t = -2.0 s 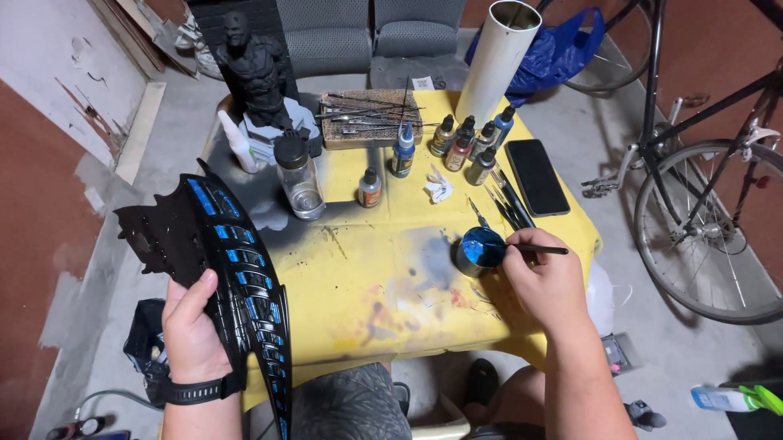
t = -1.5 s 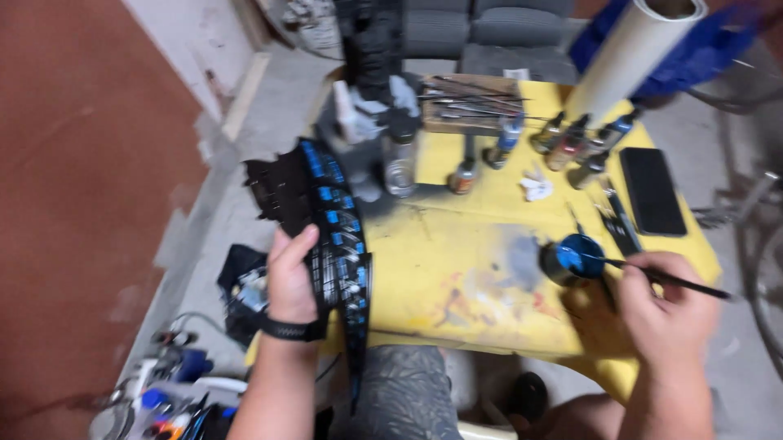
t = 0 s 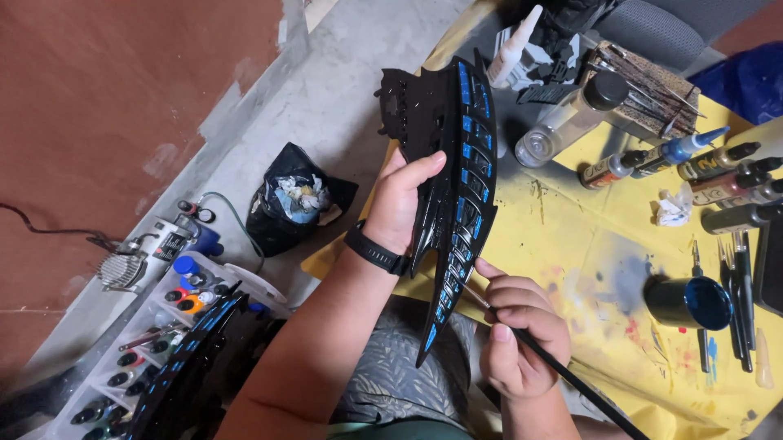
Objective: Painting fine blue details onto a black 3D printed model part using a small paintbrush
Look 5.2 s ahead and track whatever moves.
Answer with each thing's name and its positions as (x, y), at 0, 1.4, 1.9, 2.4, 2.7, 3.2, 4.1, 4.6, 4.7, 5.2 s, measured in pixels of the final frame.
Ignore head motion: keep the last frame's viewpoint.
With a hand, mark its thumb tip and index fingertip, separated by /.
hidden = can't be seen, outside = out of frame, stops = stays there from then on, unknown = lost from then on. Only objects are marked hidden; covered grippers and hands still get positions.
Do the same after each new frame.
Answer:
small black-handled paintbrush: (551, 361) (530, 368) (531, 368) (531, 369) (529, 368) (532, 370) (545, 366) (546, 363) (546, 362) (552, 360)
right hand: (503, 328)/(502, 319) (481, 327)/(487, 317) (482, 326)/(488, 316) (481, 325)/(487, 315) (480, 325)/(487, 313) (481, 325)/(487, 315) (485, 325)/(489, 313) (487, 323)/(489, 314) (488, 324)/(491, 314) (496, 323)/(498, 316)

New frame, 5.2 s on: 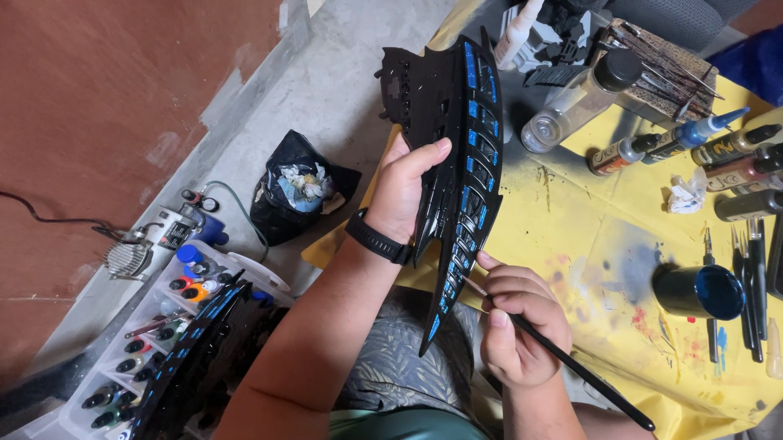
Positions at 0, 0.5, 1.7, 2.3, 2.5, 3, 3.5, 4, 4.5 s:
small black-handled paintbrush: (557, 351) (546, 356) (540, 358) (542, 357) (549, 356) (552, 354) (553, 353) (607, 345) outside
right hand: (499, 313)/(501, 306) (490, 315)/(495, 305) (485, 316)/(493, 305) (488, 317)/(496, 307) (495, 315)/(498, 307) (495, 314)/(499, 306) (496, 314)/(498, 305) (560, 325)/(559, 309) outside

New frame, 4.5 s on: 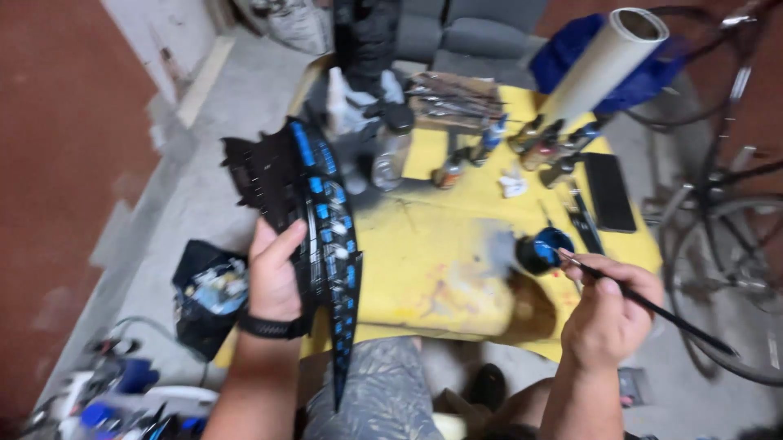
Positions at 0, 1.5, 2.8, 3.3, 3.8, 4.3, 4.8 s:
small black-handled paintbrush: (642, 301) (597, 282) (407, 355) (397, 360) stops
right hand: (604, 280)/(610, 274) (557, 274)/(562, 258) (363, 338)/(368, 327) (355, 340)/(363, 329) stops

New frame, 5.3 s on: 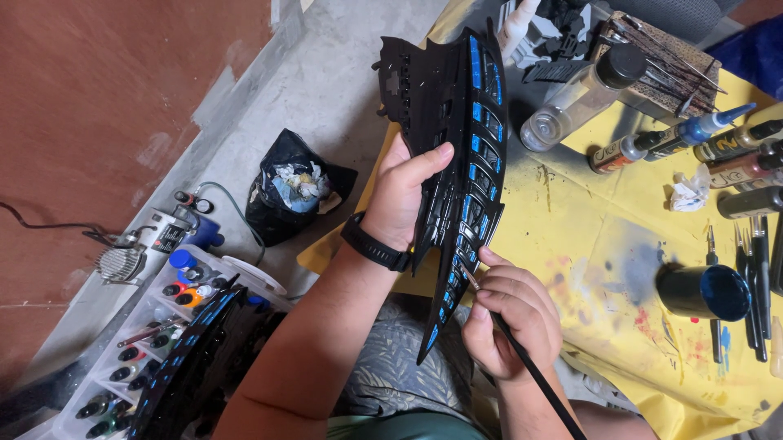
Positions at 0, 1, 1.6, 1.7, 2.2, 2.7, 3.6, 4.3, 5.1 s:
small black-handled paintbrush: (522, 353) (530, 356) (530, 355) (530, 355) (532, 355) (549, 351) (554, 343) (560, 336) (564, 336)
right hand: (478, 308)/(484, 299) (484, 310)/(489, 303) (483, 308)/(488, 300) (483, 309)/(488, 299) (483, 310)/(490, 301) (490, 304)/(494, 295) (493, 298)/(496, 294) stops

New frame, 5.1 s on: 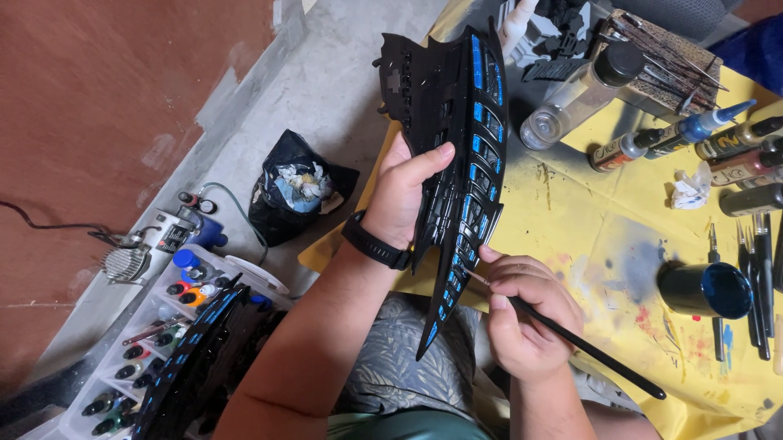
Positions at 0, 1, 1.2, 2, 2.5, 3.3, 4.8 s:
black model part with blue details: (456, 163) (456, 163) (456, 163) (452, 167) (442, 172) (462, 178) (466, 176)
small black-handled paintbrush: (563, 332) (562, 332) (564, 331) (637, 339) (693, 374) outside outside
left hand: (450, 148)/(447, 116) (449, 148)/(447, 118) (450, 149)/(446, 114) (441, 149)/(451, 116) (437, 148)/(443, 112) (464, 172)/(469, 114) (466, 171)/(472, 116)
right hand: (496, 294)/(493, 290) (498, 292)/(496, 290) (500, 292)/(499, 288) (585, 319)/(576, 302) (650, 351)/(640, 335) outside (761, 298)/(749, 305)

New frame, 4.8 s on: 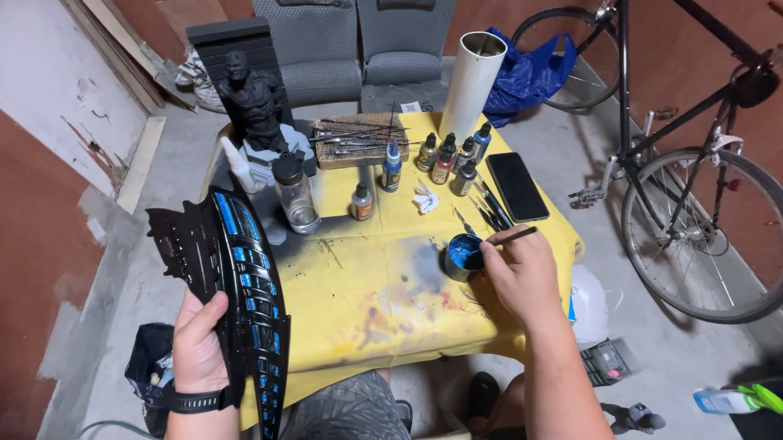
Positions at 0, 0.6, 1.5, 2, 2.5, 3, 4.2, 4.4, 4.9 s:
small black-handled paintbrush: (503, 240) (550, 233) (403, 332) (324, 375) (313, 391) (311, 397) stops
right hand: (487, 245)/(490, 251) (529, 233)/(530, 241) (368, 331)/(375, 324) (293, 370)/(293, 361) (280, 384)/(291, 373) (276, 388)/(286, 375) stops

